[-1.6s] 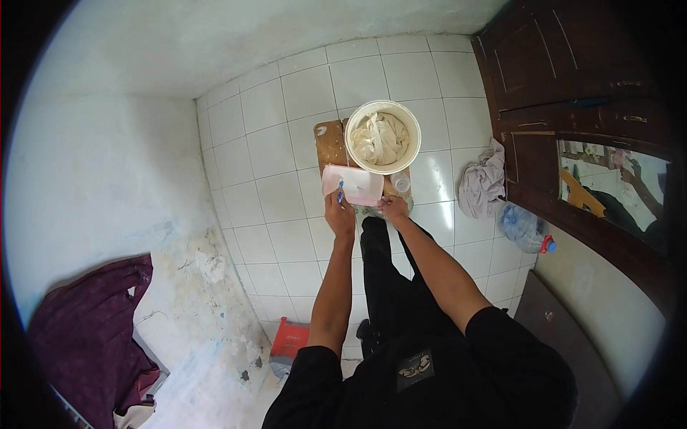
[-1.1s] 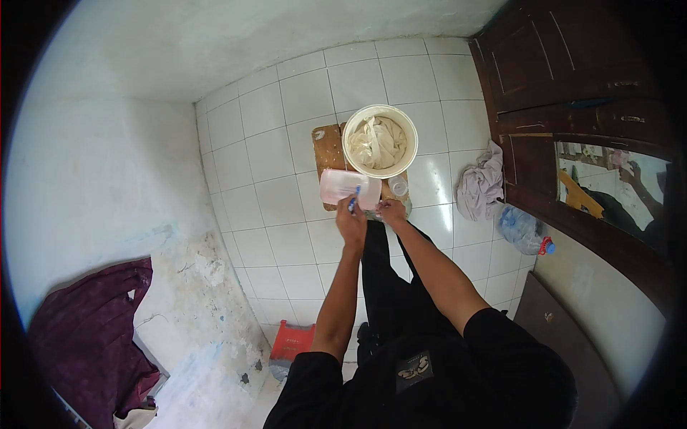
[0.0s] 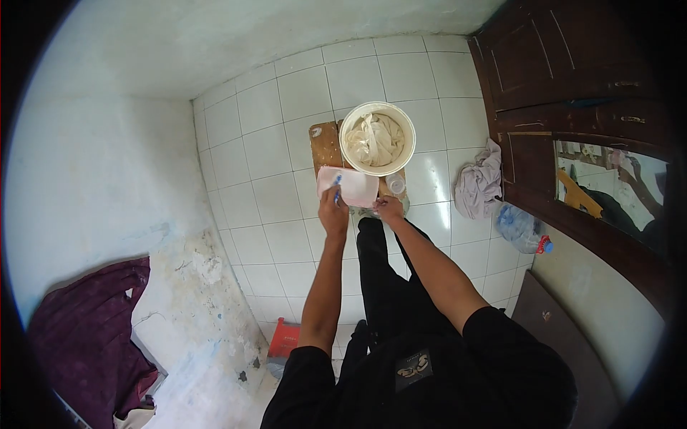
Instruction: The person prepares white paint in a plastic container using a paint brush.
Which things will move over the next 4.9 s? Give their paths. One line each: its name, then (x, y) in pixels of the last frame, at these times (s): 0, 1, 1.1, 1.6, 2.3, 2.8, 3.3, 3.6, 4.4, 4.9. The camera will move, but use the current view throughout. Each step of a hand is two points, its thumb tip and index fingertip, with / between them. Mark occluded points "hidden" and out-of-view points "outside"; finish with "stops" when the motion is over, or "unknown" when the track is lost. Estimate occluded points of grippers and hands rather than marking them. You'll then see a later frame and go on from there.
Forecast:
blue-handled paint brush: (338, 190) (354, 188) (351, 187) (328, 187) (361, 194) (329, 190) (331, 194) (343, 196) (332, 194) (330, 192)
left hand: (339, 195)/(339, 185) (353, 188)/(352, 184) (351, 185)/(349, 182) (329, 190)/(328, 184) (361, 194)/(358, 190) (331, 191)/(328, 186) (332, 198)/(331, 191) (343, 201)/(342, 193) (332, 196)/(331, 189) (333, 199)/(333, 190)

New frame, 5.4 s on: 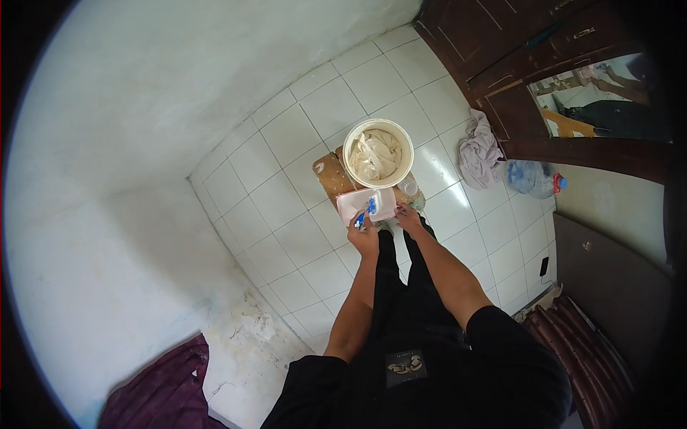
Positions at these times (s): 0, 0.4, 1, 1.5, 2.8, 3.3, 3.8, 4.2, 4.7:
pink plastic container: (366, 206) (366, 205) (367, 205) (365, 206) (351, 220) (360, 208) (358, 200) (364, 202) (374, 209)
blue-handled paint brush: (365, 212) (363, 215) (346, 215) (346, 212) (319, 276) (326, 233) (445, 255) (403, 264) (369, 244)
left hand: (368, 215)/(365, 210) (364, 216)/(360, 213) (351, 220)/(346, 212) (349, 217)/(345, 210) (323, 283)/(316, 277) (332, 240)/(327, 231) (436, 262)/(448, 248) (410, 255)/(402, 243) (371, 237)/(365, 227)
right hand: (393, 209)/(395, 203) (394, 209)/(396, 204) (386, 204)/(390, 195) (382, 198)/(388, 196) (413, 216)/(398, 192) (440, 205)/(410, 181) (443, 205)/(415, 177) (451, 203)/(419, 175) (458, 206)/(421, 183)

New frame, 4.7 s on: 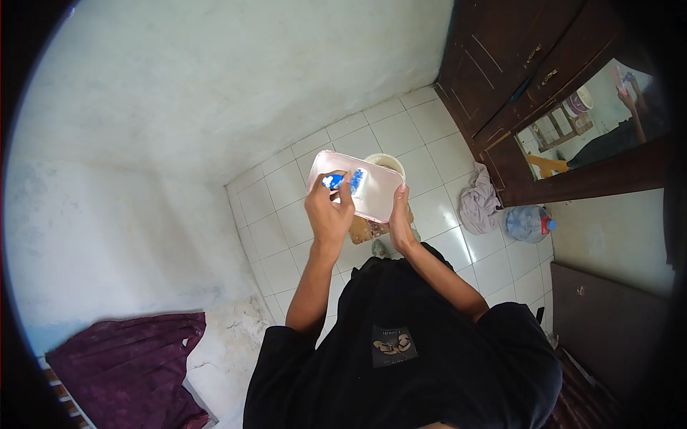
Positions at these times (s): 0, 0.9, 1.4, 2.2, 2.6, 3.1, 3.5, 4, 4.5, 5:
pink plastic container: (359, 187) (360, 180) (359, 179) (360, 175) (363, 175) (372, 177) (391, 179) (410, 164) stops
blue-handled paint brush: (346, 181) (322, 171) (350, 188) (356, 183) (329, 171) (319, 171) (341, 169) (360, 156) stops
left hand: (346, 176)/(345, 174) (323, 171)/(322, 169) (349, 183)/(345, 181) (360, 177)/(357, 176) (331, 167)/(329, 165) (313, 164)/(310, 165) (321, 168)/(319, 158) (383, 218)/(376, 216) (405, 219)/(383, 203) (402, 216)/(392, 202)
right hand: (404, 185)/(390, 179) (404, 179)/(392, 175) (405, 176)/(393, 173) (408, 174)/(395, 171) (408, 171)/(396, 172) (414, 174)/(404, 176) (435, 178)/(423, 176) (455, 168)/(441, 166) (454, 165)/(447, 161) unknown

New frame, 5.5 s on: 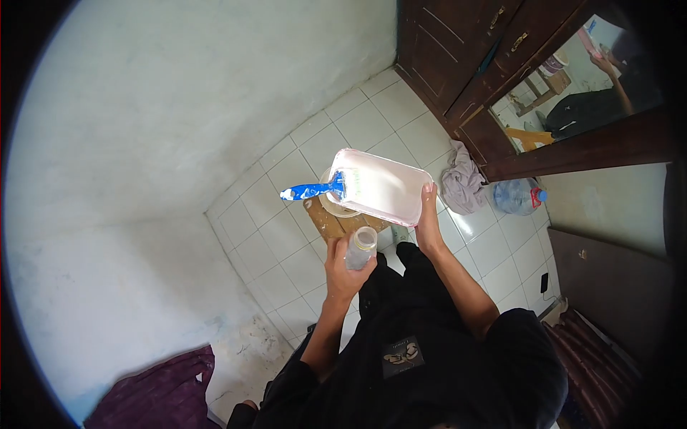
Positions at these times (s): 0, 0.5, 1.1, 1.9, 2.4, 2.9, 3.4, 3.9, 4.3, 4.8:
pink plastic container: (380, 188) (382, 194) (384, 197) (385, 196) (390, 191) (390, 185) (382, 180) (370, 182) (359, 191) (306, 204)
blue-handled paint brush: (323, 189) (323, 194) (326, 195) (328, 194) (330, 188) (336, 187) (327, 187) (319, 199) (317, 189) (250, 192)
small clear plastic bottle: (361, 249) (368, 242) (371, 243) (373, 241) (363, 245) (366, 224) (377, 211) stops
left hand: (372, 255)/(354, 234) (373, 254)/(356, 229) (373, 257)/(354, 233) (378, 252)/(359, 226) (372, 244)/(355, 236) (375, 228)/(360, 215) (383, 227)/(359, 215) (318, 211)/(294, 196) (316, 185)/(313, 183) (252, 197)/(250, 190)
right hand: (429, 184)/(414, 181) (432, 192)/(419, 185) (435, 197)/(421, 188) (437, 196)/(422, 187) (441, 195)/(426, 188) (438, 185)/(425, 175) (429, 174)/(415, 171) (414, 163)/(401, 163) (405, 180)/(394, 176) (352, 199)/(347, 189)

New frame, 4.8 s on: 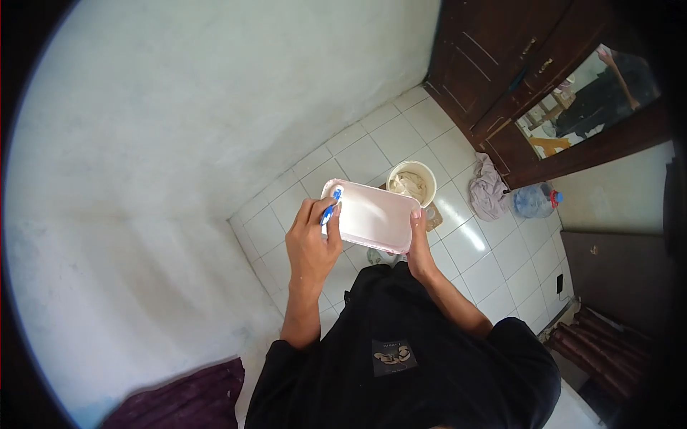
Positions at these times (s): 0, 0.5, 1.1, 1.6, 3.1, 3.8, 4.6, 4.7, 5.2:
pink plastic container: (370, 217) (295, 220) (232, 193) (209, 159) (188, 150) (199, 145) (198, 141) (195, 142) (201, 142)
blue-handled paint brush: (333, 205) (268, 215) (195, 186) (177, 151) (173, 132) (169, 135) (176, 131) (177, 132) (167, 138)
left hand: (335, 210)/(333, 203) (270, 217)/(269, 213) (195, 184)/(194, 181) (179, 154)/(175, 147) (175, 135)/(172, 130) (170, 134)/(168, 133) (179, 133)/(175, 129) (178, 134)/(175, 130) (168, 140)/(166, 136)
right hand: (418, 211)/(407, 202) (328, 212)/(331, 207) (250, 179)/(255, 179) (222, 135)/(227, 140) (201, 125)/(206, 131) (212, 120)/(217, 128) (213, 117)/(217, 126) (210, 118)/(214, 126) (215, 120)/(222, 124)

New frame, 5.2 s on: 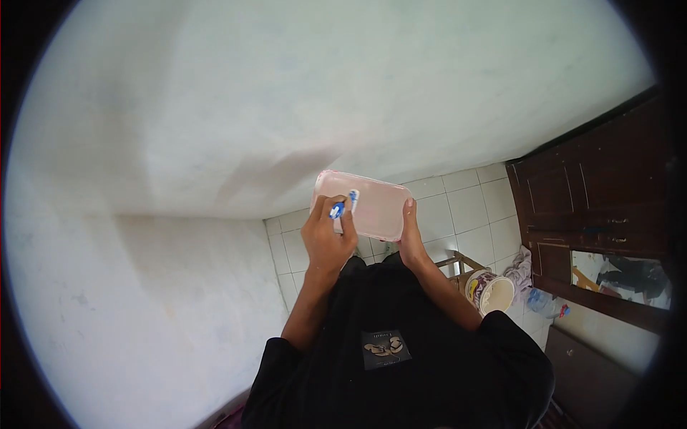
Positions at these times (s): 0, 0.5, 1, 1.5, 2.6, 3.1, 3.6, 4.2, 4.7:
pink plastic container: (363, 206) (373, 205) (346, 217) (372, 222) (331, 227) (330, 221) (327, 225) (353, 215) (354, 216)
blue-handled paint brush: (345, 204) (349, 209) (363, 227) (353, 228) (342, 220) (334, 221) (332, 221) (323, 223) (313, 220)
left hand: (346, 207)/(345, 200) (350, 215)/(351, 205) (361, 229)/(360, 225) (356, 230)/(355, 224) (343, 221)/(340, 214) (333, 215)/(331, 212) (332, 219)/(328, 215) (320, 221)/(320, 216) (313, 223)/(313, 218)
right hand: (412, 200)/(397, 193) (420, 199)/(406, 192) (392, 204)/(377, 203) (417, 202)/(398, 199) (377, 202)/(362, 198) (380, 202)/(363, 195) (379, 204)/(361, 200) (405, 200)/(384, 198) (409, 203)/(389, 197)

